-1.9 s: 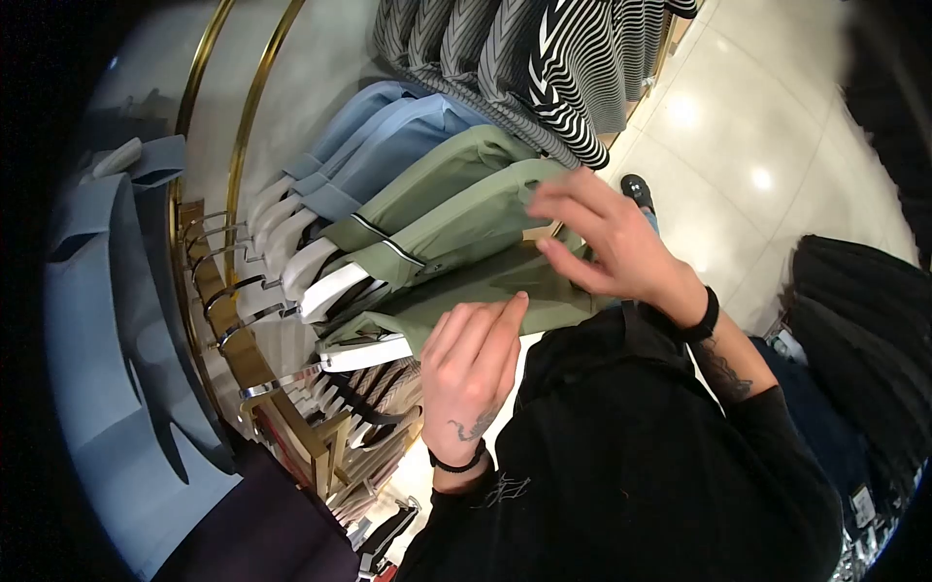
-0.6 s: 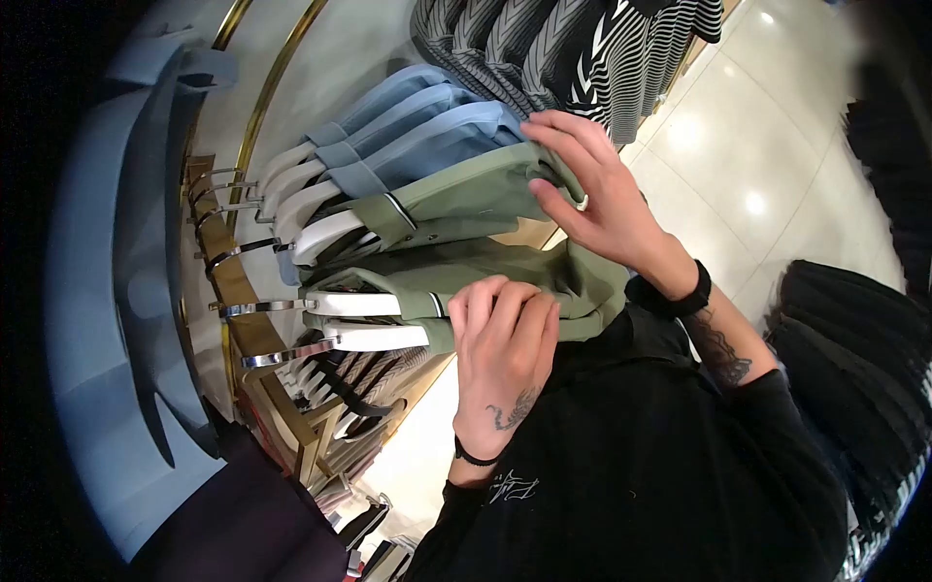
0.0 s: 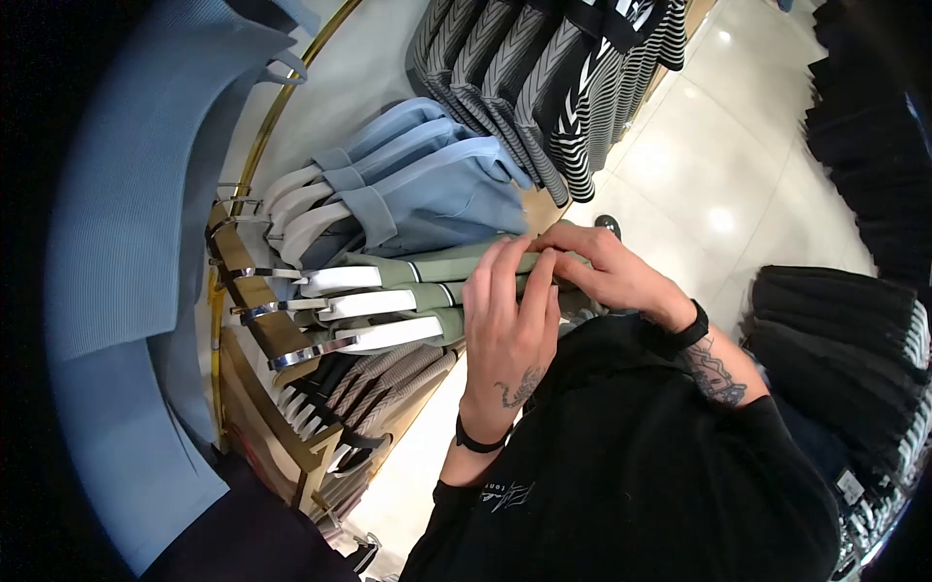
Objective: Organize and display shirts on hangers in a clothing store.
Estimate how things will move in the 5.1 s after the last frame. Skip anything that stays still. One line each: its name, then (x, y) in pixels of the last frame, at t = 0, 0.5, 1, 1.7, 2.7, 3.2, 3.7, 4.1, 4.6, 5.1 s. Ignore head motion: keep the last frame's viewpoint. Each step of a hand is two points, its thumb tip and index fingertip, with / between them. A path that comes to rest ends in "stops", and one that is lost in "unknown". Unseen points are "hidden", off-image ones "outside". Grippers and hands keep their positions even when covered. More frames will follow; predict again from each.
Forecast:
green polo shirt: (449, 295) (443, 295) (444, 291) (445, 292) (446, 295) (446, 294) (443, 294) (433, 287) (429, 291) (430, 295)
green polo shirt: (454, 263) (436, 247) (439, 242) (437, 237) (436, 238) (436, 235) (429, 264) (424, 259) (410, 268) (410, 269)
light blue polo shirt: (434, 196) (434, 196) (406, 180) (393, 171) (402, 164) (408, 180) (433, 228) stops
light blue polo shirt: (403, 150) (403, 150) (403, 150) (403, 150) (403, 150) (403, 150) (403, 150) (403, 150) (403, 150) (407, 180)
left hand: (548, 288)/(549, 251) (543, 257)/(531, 234) (551, 253)/(536, 235) (551, 254)/(537, 237) (552, 263)/(542, 248) (552, 260)/(541, 242) (552, 259)/(539, 243) (536, 260)/(533, 245) (507, 256)/(494, 212) (523, 250)/(513, 226)
right hand: (549, 263)/(537, 249) (499, 188)/(487, 175) (416, 166)/(414, 145) (388, 138)/(382, 119) (406, 141)/(414, 123) (424, 170)/(437, 148) (482, 243)/(488, 218) (489, 239)/(493, 234) (499, 211)/(492, 208) (437, 166)/(413, 130)

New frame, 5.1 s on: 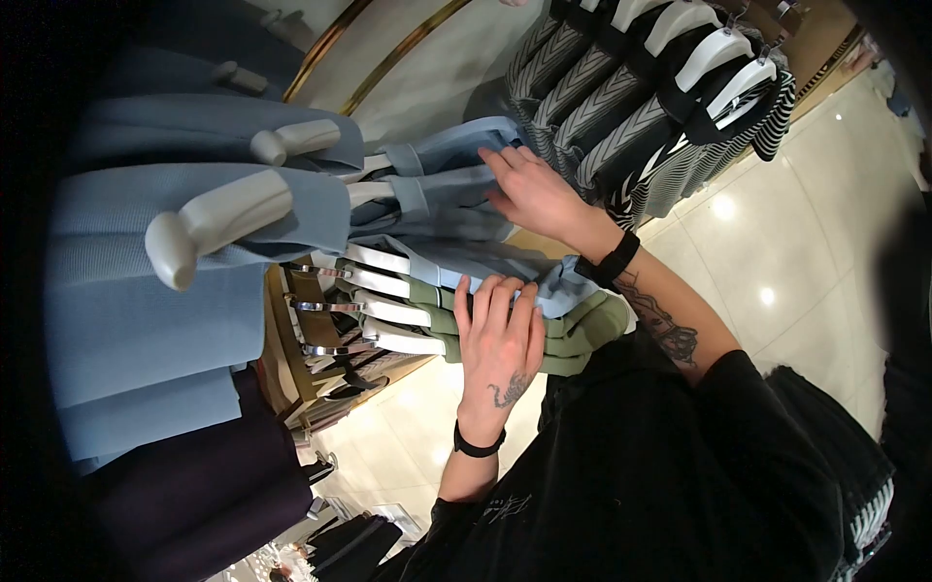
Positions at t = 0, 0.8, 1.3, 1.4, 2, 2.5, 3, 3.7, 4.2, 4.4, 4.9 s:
light blue polo shirt: (466, 272) (456, 275) (459, 268) (460, 268) (445, 274) (437, 273) stops
light blue polo shirt: (463, 201) (458, 234) (461, 213) (461, 210) (456, 239) (449, 250) (444, 250) stops
light blue polo shirt: (451, 144) (451, 144) (451, 144) (451, 144) (451, 144) (451, 144) (450, 167) (440, 225) (445, 193) (453, 191) (447, 205)
left hand: (532, 311)/(532, 288) (528, 306)/(527, 287) (529, 306)/(525, 288) (531, 304)/(525, 288) (523, 300)/(514, 266) (515, 290)/(503, 252) (523, 293)/(506, 257) stops
right hand: (494, 195)/(483, 154) (502, 257)/(488, 232) (501, 223)/(492, 199) (501, 220)/(491, 195) (489, 259)/(488, 239) (508, 256)/(507, 266) (472, 164)/(464, 134) (485, 249)/(479, 238) (472, 198)/(490, 182) (477, 180)/(493, 164) (472, 214)/(489, 200)

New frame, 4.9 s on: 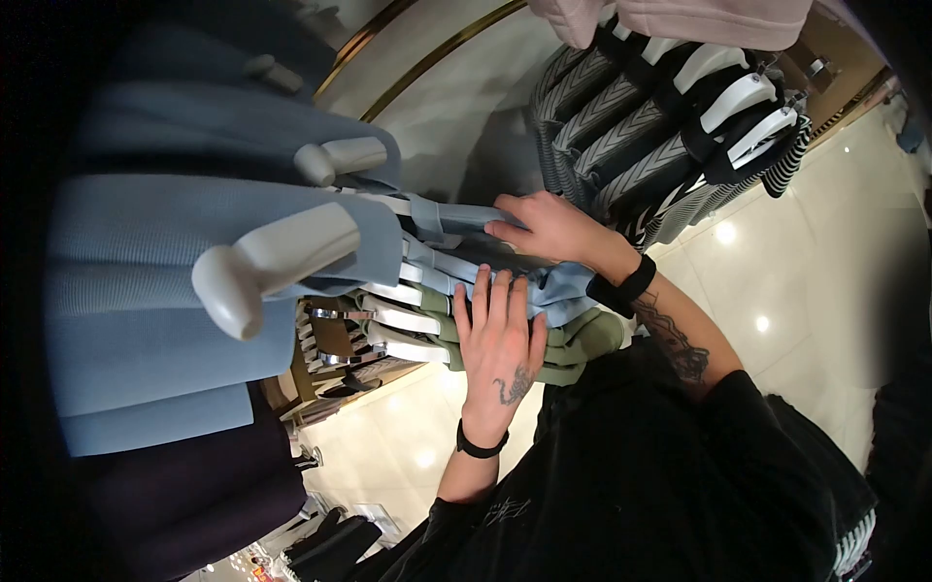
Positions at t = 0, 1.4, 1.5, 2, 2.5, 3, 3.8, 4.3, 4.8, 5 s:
green polo shirt: (456, 356) (455, 317) (451, 321) (463, 338) (470, 339) (453, 335) (525, 309) stops
green polo shirt: (449, 329) (477, 271) (472, 270) (379, 335) (397, 323) (501, 272) (540, 268) stops
green polo shirt: (438, 303) (477, 244) (476, 237) (366, 307) (383, 299) (494, 241) (532, 242) stops
light blue polo shirt: (443, 282) (468, 245) (456, 243) (329, 323) (334, 330) (478, 224) (522, 215) stops
light blue polo shirt: (456, 266) (495, 205) (490, 197) (337, 273) (506, 186) stops
light blue polo shirt: (466, 220) (490, 182) (493, 179) (325, 255) (498, 163) stops
black and white striped shirt: (717, 196) (717, 196) (717, 196) (717, 196) (717, 196) (717, 196) (717, 196) (717, 196) (717, 196) (745, 181)
left hand: (537, 316)/(520, 281) (519, 320)/(510, 294) (511, 311)/(505, 289) (439, 400)/(421, 389) (387, 386)/(350, 372) (377, 370)/(356, 349) (480, 392)/(465, 373) (691, 365)/(702, 343) (693, 247)/(695, 211) (698, 202)/(691, 163)
right hand: (490, 231)/(507, 218) (498, 256)/(474, 196) (522, 281)/(485, 221) (509, 311)/(459, 273) (507, 283)/(457, 245) (523, 292)/(485, 243) (650, 335)/(644, 299) (783, 343)/(790, 318) (827, 278)/(836, 250) (846, 226)/(854, 192)

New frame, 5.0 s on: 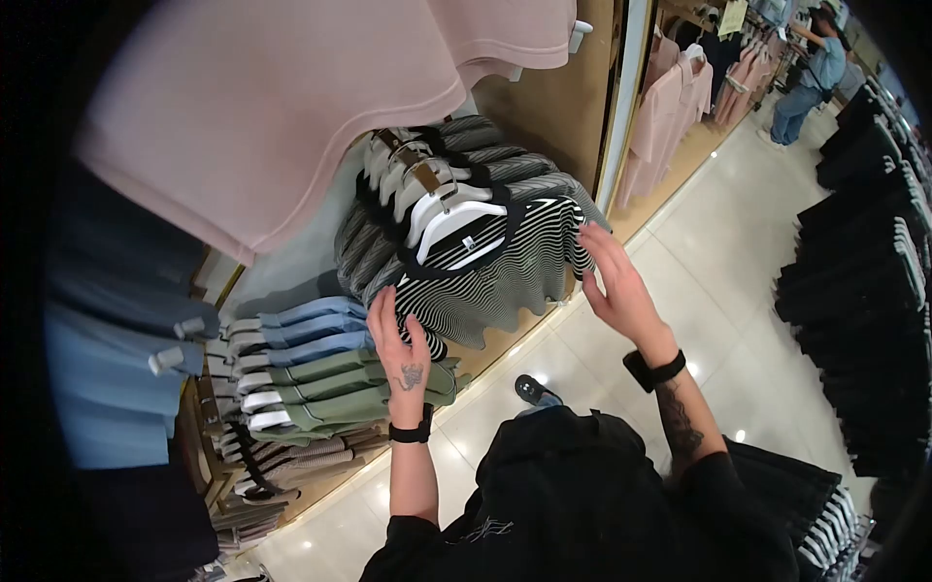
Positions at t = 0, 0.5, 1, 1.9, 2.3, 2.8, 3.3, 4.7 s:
black and white striped shirt: (492, 276) (473, 296) (497, 290) (516, 306) (520, 305) (517, 304) (517, 303) (466, 298)
grey patterned shirt: (550, 189) (550, 189) (550, 189) (558, 200) (546, 203) (531, 205) (529, 204) (546, 245)
left hand: (407, 317)/(392, 290) (400, 305)/(382, 283) (536, 298)/(548, 274) (540, 313)/(550, 288) (541, 314)/(550, 288) (547, 310)/(554, 286) (546, 308)/(554, 288) (568, 274)/(568, 265)
right hand: (589, 275)/(579, 239) (543, 238)/(544, 211) (571, 269)/(563, 251) (578, 206)/(573, 185) (571, 201)/(563, 187) (554, 179)/(543, 163) (554, 182)/(541, 165) (599, 291)/(580, 277)

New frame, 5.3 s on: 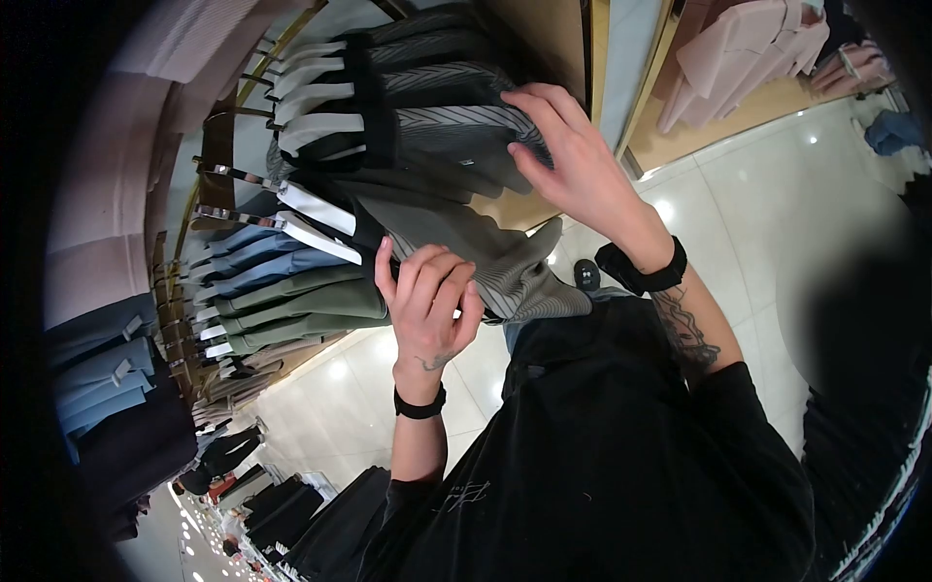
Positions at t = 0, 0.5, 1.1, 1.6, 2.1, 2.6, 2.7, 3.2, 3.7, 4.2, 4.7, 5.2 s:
grey patterned shirt: (459, 247) (458, 246) (391, 240) (389, 239) (383, 234) (384, 235) (383, 233) (381, 232) (382, 227) stops
grey patterned shirt: (466, 138) (460, 142) (417, 211) (413, 209) (405, 210) (400, 209) (398, 207) (389, 206) (376, 197) (368, 201) (366, 188) (378, 192)
grey patterned shirt: (444, 83) (444, 83) (444, 83) (444, 83) (443, 114) (433, 120) (431, 135) (403, 177) (396, 180) (378, 181) (378, 172) (385, 172)
grey patterned shirt: (430, 51) (430, 51) (430, 51) (430, 51) (430, 51) (430, 51) (430, 51) (430, 51) (430, 51) (401, 83) (362, 146) (377, 138)
left hand: (468, 281)/(469, 271) (466, 281)/(469, 272) (469, 267)/(462, 237) (473, 261)/(465, 221) (478, 257)/(472, 230) (479, 258)/(474, 230) (478, 258)/(473, 230) (473, 255)/(469, 213) (487, 239)/(478, 203) (482, 238)/(472, 216) (480, 233)/(468, 212) (484, 237)/(468, 199)
right hand: (517, 146)/(512, 99) (513, 152)/(501, 109) (495, 255)/(469, 232) (492, 255)/(478, 239) (494, 108)/(487, 77) (469, 114)/(466, 76) (462, 142)/(462, 114) (454, 207)/(455, 213) (454, 183)/(480, 210) (418, 74)/(420, 29) (409, 165)/(421, 137) (419, 176)/(426, 155)

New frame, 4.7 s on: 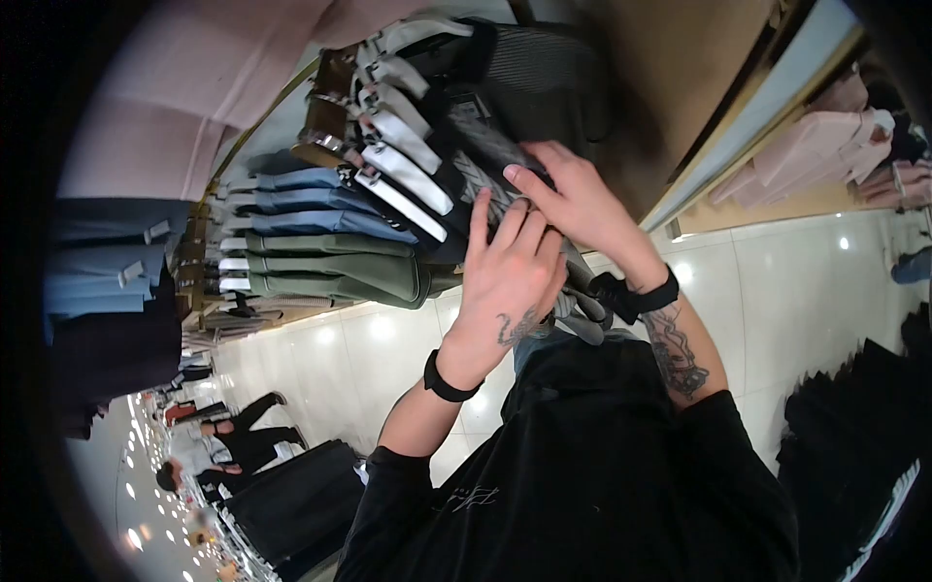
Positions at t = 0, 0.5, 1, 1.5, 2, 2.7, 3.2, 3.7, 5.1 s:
grey patterned shirt: (484, 169) (487, 173) (485, 154) (478, 156) (476, 158) (473, 157) (473, 155) (473, 153) (491, 158)
grey patterned shirt: (495, 143) (544, 142) (557, 127) (500, 125) (469, 121) (459, 114) (455, 115) (461, 117) (534, 134)
grey patterned shirt: (539, 73) (539, 73) (539, 73) (539, 73) (524, 133) (514, 134) (499, 120) (504, 126) (537, 126)
left hand: (556, 257)/(552, 235) (558, 261)/(556, 223) (560, 238)/(556, 203) (564, 224)/(555, 195) (562, 225)/(552, 200) (563, 223)/(552, 200) (563, 223)/(551, 203) (565, 224)/(551, 203) (569, 230)/(557, 203)
right hand: (512, 173)/(524, 149) (521, 187)/(523, 167) (553, 157)/(518, 178) (546, 121)/(528, 174) (482, 108)/(490, 111) (471, 118)/(454, 96) (464, 88)/(449, 66) (458, 72)/(447, 55) (575, 175)/(579, 149)

